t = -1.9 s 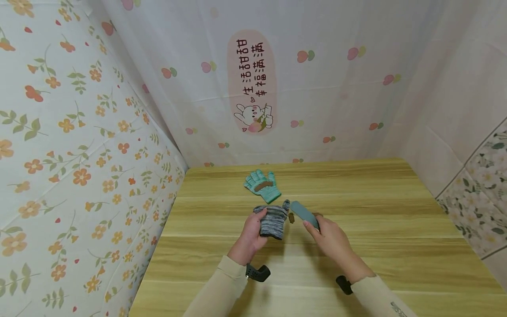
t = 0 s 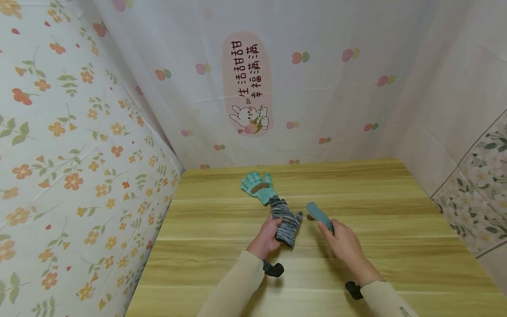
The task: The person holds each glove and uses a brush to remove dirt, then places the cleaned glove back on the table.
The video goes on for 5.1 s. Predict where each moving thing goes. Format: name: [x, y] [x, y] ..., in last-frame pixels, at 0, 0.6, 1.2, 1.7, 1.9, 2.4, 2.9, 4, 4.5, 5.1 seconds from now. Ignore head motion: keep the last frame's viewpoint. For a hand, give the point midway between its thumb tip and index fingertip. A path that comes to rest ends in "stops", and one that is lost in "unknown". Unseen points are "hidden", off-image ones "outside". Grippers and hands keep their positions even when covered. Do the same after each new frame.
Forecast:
teal knit glove: [260, 188] [260, 188] [260, 188] [260, 188] [260, 188] [260, 188] [260, 188] [262, 202] stops
left hand: [282, 212] [286, 217] [281, 219] [268, 213] [265, 209] [265, 202] [266, 202] [264, 218] [256, 210] [253, 204]

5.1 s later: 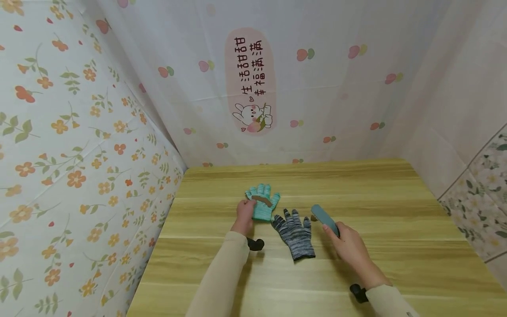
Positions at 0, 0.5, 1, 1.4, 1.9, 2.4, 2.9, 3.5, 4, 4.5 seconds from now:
teal knit glove: [262, 203] [265, 207] [277, 217] [285, 221] [286, 223] [286, 224] [287, 222] [290, 224] [292, 226] [298, 230]
blue-gray cleaning brush: [326, 220] [323, 220] [318, 219] [316, 220] [313, 221] [310, 219] [309, 218] [307, 216] [305, 214] [294, 215]
left hand: [256, 203] [255, 209] [272, 214] [280, 217] [281, 218] [280, 213] [282, 213] [284, 214] [288, 216] [293, 216]
right hand: [331, 231] [329, 230] [323, 229] [320, 228] [318, 230] [316, 227] [316, 221] [313, 220] [310, 221] [299, 219]

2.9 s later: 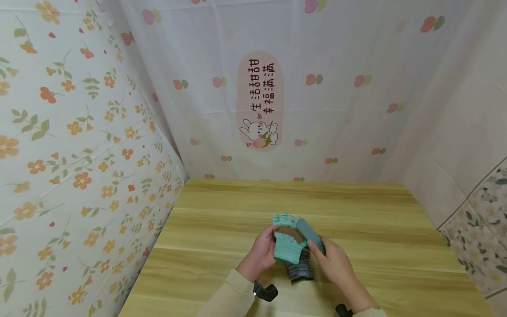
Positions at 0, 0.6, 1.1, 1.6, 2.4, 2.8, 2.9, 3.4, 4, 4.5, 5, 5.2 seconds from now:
teal knit glove: [288, 239] [291, 241] [294, 243] [300, 247] [300, 248] [299, 247] [299, 246] [297, 244] [295, 241] [293, 239] [296, 244] [296, 245]
blue-gray cleaning brush: [311, 236] [308, 233] [307, 232] [296, 231] [298, 234] [298, 232] [299, 232] [300, 231] [302, 231] [305, 229] [294, 226] [294, 227]
left hand: [284, 229] [286, 230] [290, 232] [294, 233] [297, 231] [295, 229] [294, 229] [291, 228] [288, 227] [288, 224] [293, 227] [295, 228]
right hand: [317, 240] [315, 238] [312, 239] [301, 236] [303, 242] [305, 243] [305, 241] [306, 241] [307, 241] [310, 237] [299, 232] [299, 233]

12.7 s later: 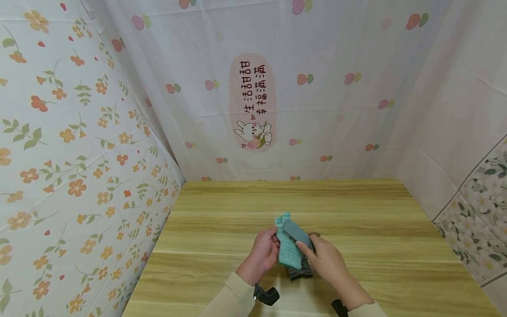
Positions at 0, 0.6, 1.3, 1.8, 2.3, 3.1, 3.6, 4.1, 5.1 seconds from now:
blue-gray cleaning brush: [298, 235] [301, 226] [291, 227] [295, 232] [298, 233] [301, 232] [301, 226] [288, 224] [292, 229]
right hand: [304, 243] [303, 234] [295, 238] [300, 239] [302, 241] [306, 242] [304, 233] [293, 235] [297, 240]

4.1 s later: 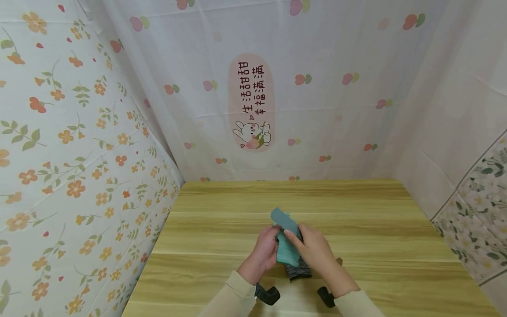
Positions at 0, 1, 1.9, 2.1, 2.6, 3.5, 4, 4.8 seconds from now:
teal knit glove: [287, 243] [285, 243] [283, 241] [283, 241] [283, 238] [282, 241] [282, 240] [280, 236]
blue-gray cleaning brush: [287, 224] [290, 229] [297, 232] [298, 232] [302, 229] [287, 225] [290, 227] [297, 225]
left hand: [287, 226] [284, 227] [279, 227] [279, 228] [281, 222] [285, 224] [282, 223] [276, 222]
right hand: [292, 235] [296, 240] [303, 242] [303, 243] [306, 238] [293, 234] [298, 238] [303, 232]

